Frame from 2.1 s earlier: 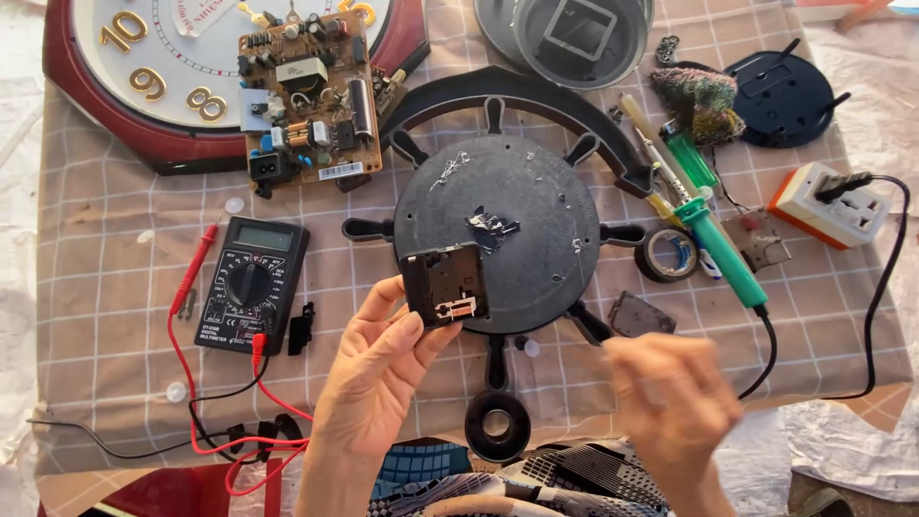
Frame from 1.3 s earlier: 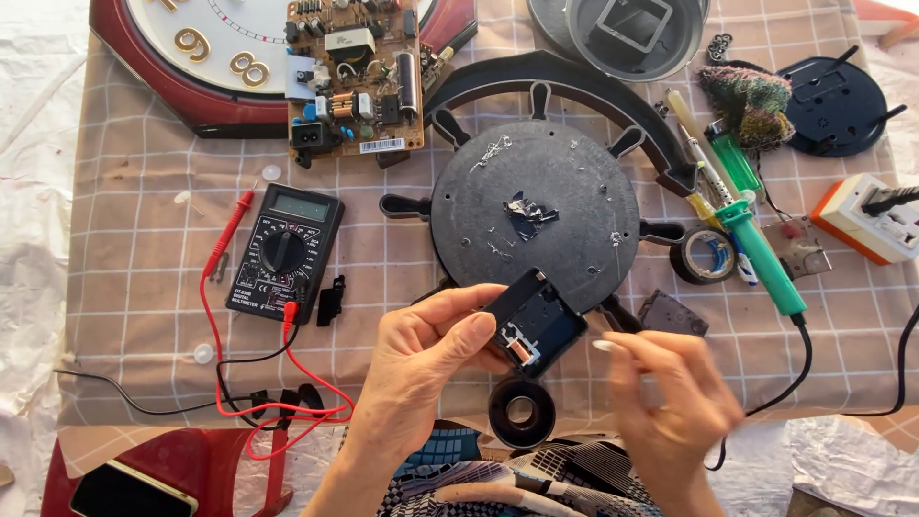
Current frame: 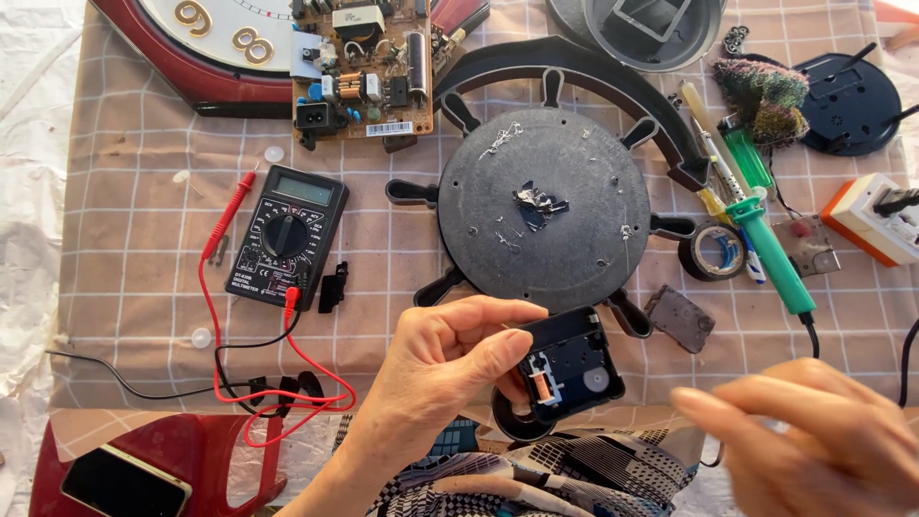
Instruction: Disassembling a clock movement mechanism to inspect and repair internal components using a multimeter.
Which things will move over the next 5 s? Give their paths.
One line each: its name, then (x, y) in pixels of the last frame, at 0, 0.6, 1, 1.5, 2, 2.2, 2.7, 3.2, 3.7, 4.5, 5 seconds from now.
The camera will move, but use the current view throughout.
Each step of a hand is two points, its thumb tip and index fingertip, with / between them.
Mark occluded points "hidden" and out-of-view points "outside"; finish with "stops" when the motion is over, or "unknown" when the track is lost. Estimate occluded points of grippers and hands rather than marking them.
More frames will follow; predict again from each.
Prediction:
black clock movement housing with copper coil: (569, 365) (515, 309) (474, 292) (535, 285) (481, 234) (429, 192) (511, 283) (523, 324) (547, 345) (559, 353) (559, 354)
small white plastic gear: (596, 379) (549, 315) (508, 299) (569, 292) (560, 290) (555, 289) (541, 287) (553, 337) (570, 356) (580, 365) (579, 366)
white gear with thin metal shaft: hidden hidden hidden hidden hidden hidden (756, 321) (696, 360) (680, 393) (626, 393) (628, 395)
left hand: (528, 342)/(548, 319) (470, 291)/(493, 272) (458, 259)/(478, 245) (489, 264)/(516, 247) (432, 213)/(468, 197) (374, 174)/(420, 158) (459, 285)/(474, 237) (472, 312)/(494, 279) (502, 337)/(521, 299) (519, 341)/(537, 306) (521, 345)/(538, 310)
right hand: (727, 398)/(681, 398) outside (832, 211)/(820, 196) (775, 203)/(767, 192) (766, 206)/(763, 195) (779, 189)/(775, 188) (761, 314)/(760, 304) (711, 361)/(702, 346) (693, 397)/(684, 372) (635, 383)/(626, 375) (635, 385)/(627, 376)

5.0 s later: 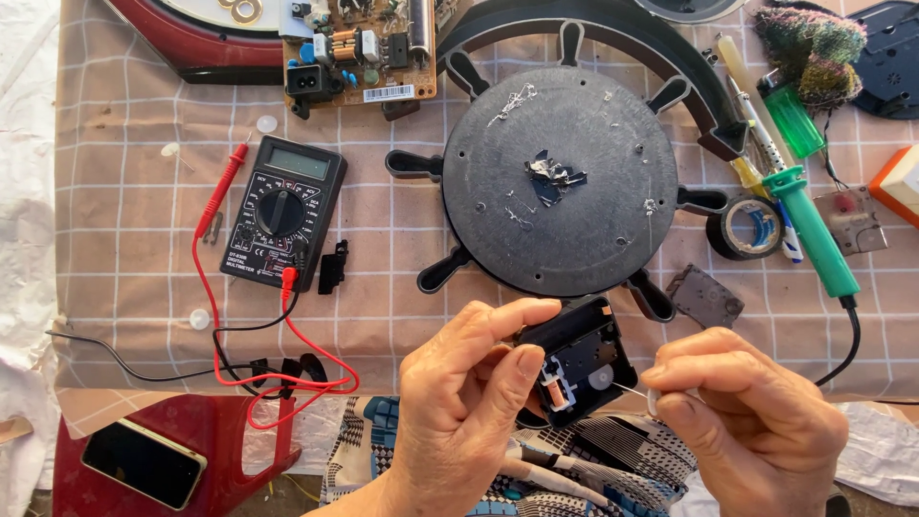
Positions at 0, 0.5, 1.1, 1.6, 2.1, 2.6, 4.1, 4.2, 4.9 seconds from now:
black clock movement housing with copper coil: (577, 360) (573, 360) (575, 360) (575, 359) (575, 358) (578, 362) (528, 315) (509, 317) (550, 333)
small white plastic gear: (600, 378) (595, 378) (591, 381) (591, 379) (590, 380) (590, 382) hidden hidden (582, 344)
white gear with thin metal shaft: (652, 401) (640, 390) (644, 391) (646, 390) (633, 386) (627, 390) (592, 353) (581, 354) (639, 366)
left hand: (534, 350)/(553, 309) (535, 350)/(554, 309) (533, 339)/(554, 307) (539, 342)/(556, 307) (542, 344)/(559, 308) (551, 350)/(568, 308) (503, 345)/(510, 267) (488, 345)/(492, 270) (519, 340)/(527, 280)
right hand: (661, 391)/(651, 379) (651, 381)/(636, 371) (656, 380)/(640, 372) (658, 380)/(642, 372) (640, 377)/(628, 371) (634, 381)/(629, 375) (602, 351)/(599, 343) (592, 351)/(590, 344) (647, 356)/(638, 352)

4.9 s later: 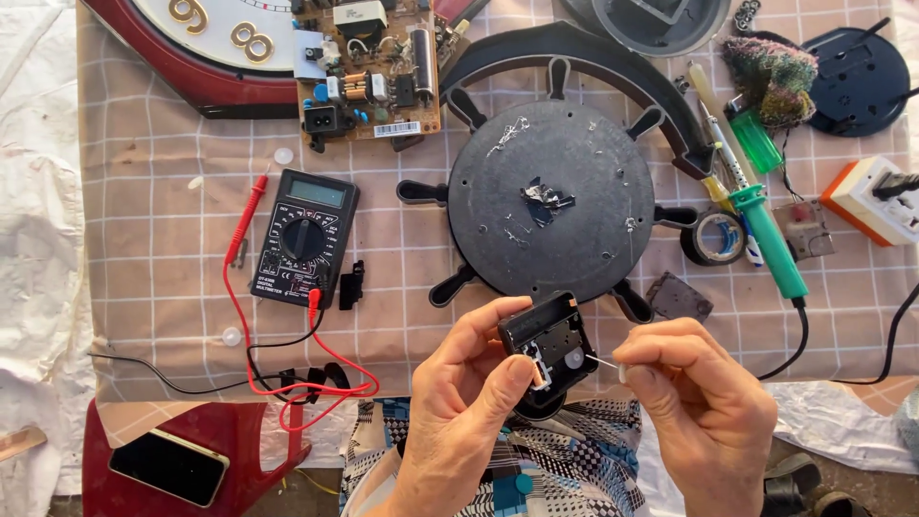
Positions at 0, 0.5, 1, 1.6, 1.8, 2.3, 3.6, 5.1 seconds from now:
black clock movement housing with copper coil: (549, 349) (554, 346) (575, 340) (574, 336) (566, 334) (576, 339) (570, 336) (568, 360)
small white plastic gear: (574, 358) (579, 356) (602, 352) (623, 348) (644, 351) (651, 342) (635, 349) (645, 396)
white gear with thin metal shaft: (622, 371) (617, 369) (608, 349) (633, 350) (653, 354) (663, 347) (649, 354) (659, 402)
left hand: (524, 358)/(527, 303) (532, 361)/(533, 302) (579, 384)/(567, 318) (553, 346)/(546, 293) (538, 343)/(535, 288) (550, 347)/(546, 294) (545, 343)/(542, 294) (532, 359)/(541, 311)
right hand: (628, 362)/(621, 359) (625, 360)/(617, 358) (618, 341)/(600, 338) (628, 350)/(630, 332) (653, 355)/(658, 346) (659, 348)/(660, 342) (643, 348)/(643, 341) (660, 392)/(651, 390)

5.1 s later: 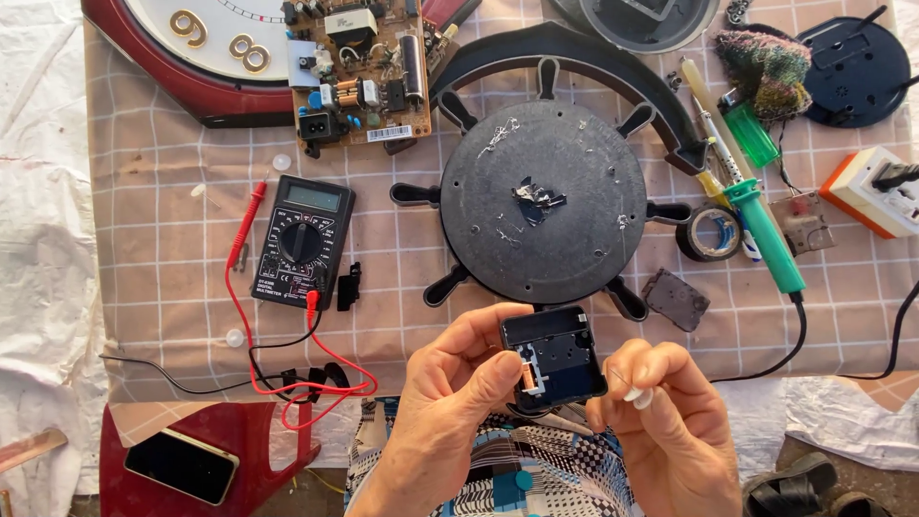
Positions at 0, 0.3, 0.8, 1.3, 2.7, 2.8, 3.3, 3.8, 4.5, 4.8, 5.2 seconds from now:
black clock movement housing with copper coil: (553, 358) (532, 339) (500, 316) (521, 283) (510, 258) (522, 268) (538, 311) (530, 304) (525, 289) (533, 305) (538, 306)
small white plastic gear: (635, 393) (627, 350) (641, 256) hidden (591, 248) (581, 248) (569, 238) stops
white gear with thin metal shaft: (645, 399) (633, 358) (646, 264) (615, 258) (600, 254) (602, 253) (602, 288) (602, 328) (574, 325) (589, 327) (594, 337)
left hand: (516, 358)/(528, 310) (498, 342)/(508, 299) (469, 324)/(473, 279) (498, 295)/(494, 253) (482, 266)/(480, 229) (495, 276)/(495, 237) (502, 313)/(513, 276) (497, 304)/(511, 273) (509, 314)/(502, 266) (508, 314)/(509, 278) (508, 312)/(516, 280)
right hand: (646, 389)/(637, 387) (636, 353)/(632, 347) (646, 269)/(647, 259) (623, 265)/(626, 263) (586, 261)/(585, 239) (588, 261)/(597, 244) (606, 277)/(607, 261) (611, 329)/(606, 318) (579, 326)/(580, 312) (592, 323)/(594, 314) (599, 329)/(599, 320)

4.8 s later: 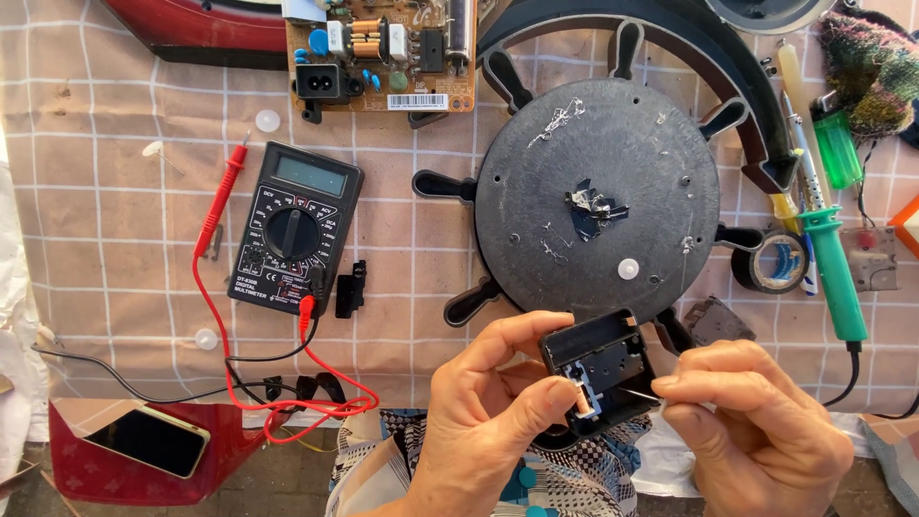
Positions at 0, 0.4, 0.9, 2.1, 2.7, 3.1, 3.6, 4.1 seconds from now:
black clock movement housing with copper coil: (600, 372) (603, 371) (601, 367) (620, 389) (614, 390) (604, 360) (582, 272) (622, 249)
white gear with thin metal shaft: (661, 401) (664, 410) (663, 406) (733, 407) (749, 424) (751, 430) (740, 418) (749, 416)
left hand: (572, 386)/(565, 324) (570, 380)/(570, 323) (570, 373)/(570, 323) (571, 371)/(594, 350) (565, 370)/(590, 342) (576, 396)/(577, 337) (541, 298)/(556, 263) (556, 279)/(578, 255)
right hand: (668, 399)/(666, 383) (673, 405)/(669, 388) (670, 398)/(667, 384) (752, 401)/(747, 383) (773, 427)/(758, 401) (773, 431)/(759, 408) (767, 416)/(748, 397) (774, 408)/(757, 395)

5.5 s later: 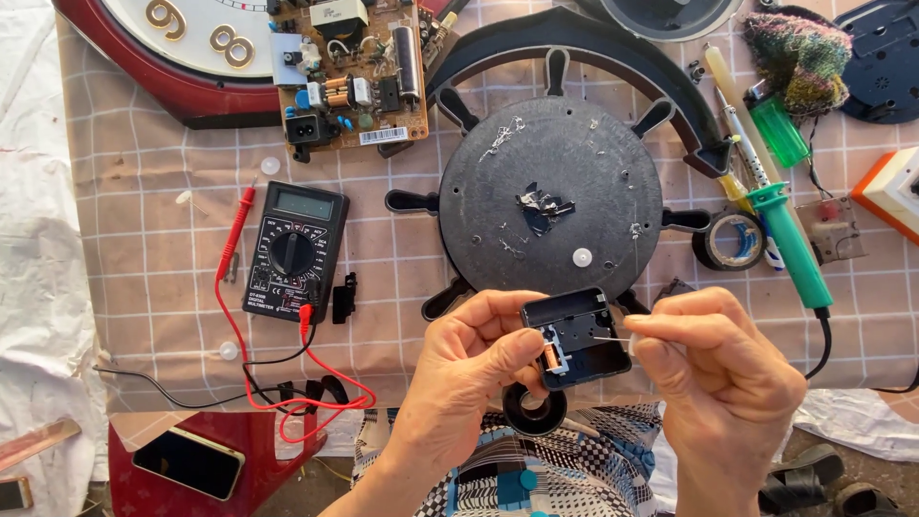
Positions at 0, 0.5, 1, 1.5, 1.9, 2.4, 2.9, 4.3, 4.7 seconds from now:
black clock movement housing with copper coil: (576, 337) (573, 338) (591, 329) (624, 436) (619, 440) (585, 373) (568, 364) (511, 343) (524, 344)
white gear with thin metal shaft: (632, 342) (608, 342) hidden hidden hidden (590, 380) (568, 365) (506, 341) (518, 340)
left hand: (539, 335)/(545, 307) (544, 344)/(545, 304) (576, 368)/(566, 321) (604, 476)/(600, 470) (602, 466)/(596, 473) (569, 386)/(561, 344) (555, 367)/(560, 338) (499, 341)/(508, 338) (509, 340)/(516, 334)
right hand: (639, 334)/(640, 321) (610, 332)/(615, 321) (609, 347)/(649, 316) (689, 482)/(649, 411) (655, 460)/(646, 417) (617, 381)/(617, 362) (650, 372)/(623, 330) (589, 255)/(588, 245) (584, 259)/(579, 244)

